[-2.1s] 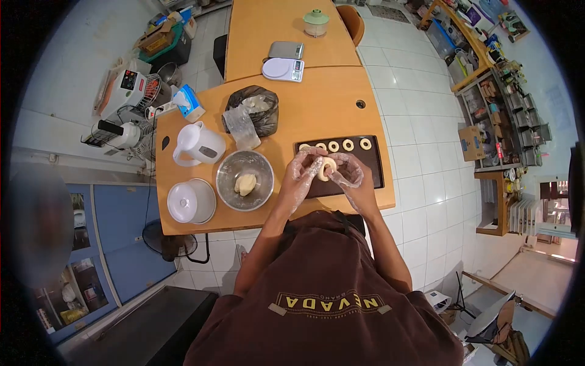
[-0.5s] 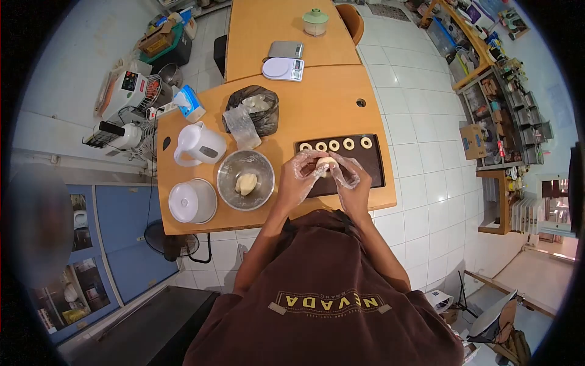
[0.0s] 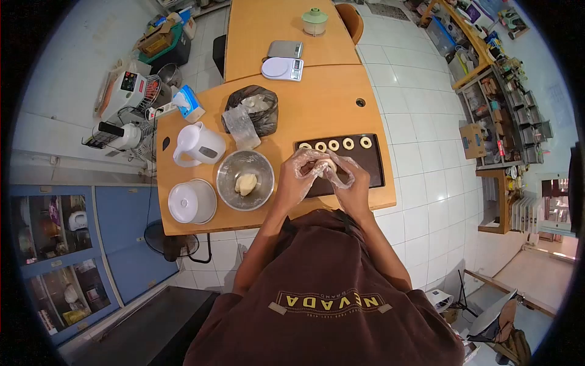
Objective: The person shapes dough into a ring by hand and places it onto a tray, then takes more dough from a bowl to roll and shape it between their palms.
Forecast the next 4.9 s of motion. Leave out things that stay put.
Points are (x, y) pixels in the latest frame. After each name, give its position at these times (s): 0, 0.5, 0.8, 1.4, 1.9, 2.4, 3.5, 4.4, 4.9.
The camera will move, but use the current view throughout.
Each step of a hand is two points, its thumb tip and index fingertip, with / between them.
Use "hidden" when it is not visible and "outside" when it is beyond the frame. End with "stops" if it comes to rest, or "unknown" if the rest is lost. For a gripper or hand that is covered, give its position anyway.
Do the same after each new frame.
left hand: (323, 165)/(326, 157) (321, 162)/(323, 157) (319, 161)/(321, 156) (324, 160)/(326, 155) (320, 163)/(322, 156) (320, 161)/(321, 154) (317, 156)/(319, 150) stops

